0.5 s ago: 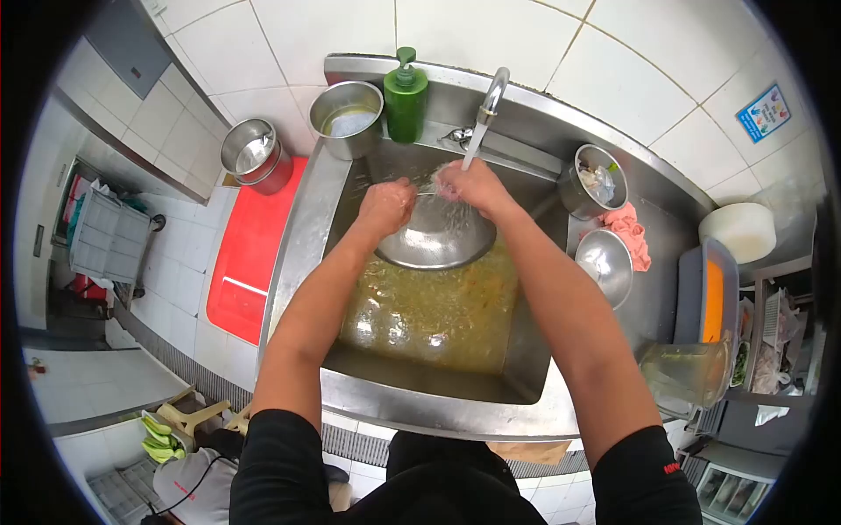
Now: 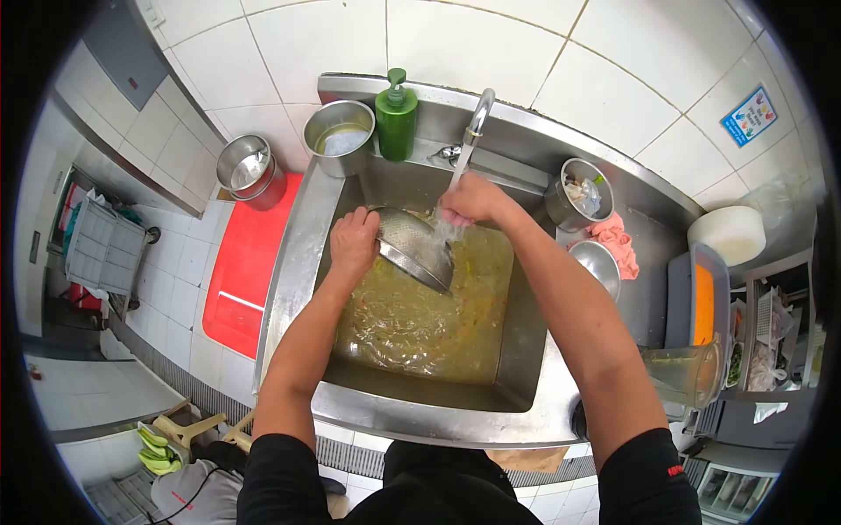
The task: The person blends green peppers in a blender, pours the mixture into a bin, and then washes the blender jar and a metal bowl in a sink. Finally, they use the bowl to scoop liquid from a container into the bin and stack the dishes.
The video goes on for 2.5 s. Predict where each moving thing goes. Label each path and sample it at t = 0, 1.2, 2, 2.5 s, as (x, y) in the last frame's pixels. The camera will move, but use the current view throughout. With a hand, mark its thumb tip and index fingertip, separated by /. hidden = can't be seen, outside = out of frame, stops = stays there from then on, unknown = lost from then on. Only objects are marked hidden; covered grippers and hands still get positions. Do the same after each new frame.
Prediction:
large stainless steel bowl: (415, 249) (417, 256) (434, 264) (487, 288)
left hand: (374, 233)/(374, 223) (366, 255)/(368, 244) (385, 190)/(394, 190) (427, 136)/(424, 133)
right hand: (444, 203)/(450, 210) (412, 183)/(407, 189) (468, 235)/(455, 221) (527, 278)/(522, 252)

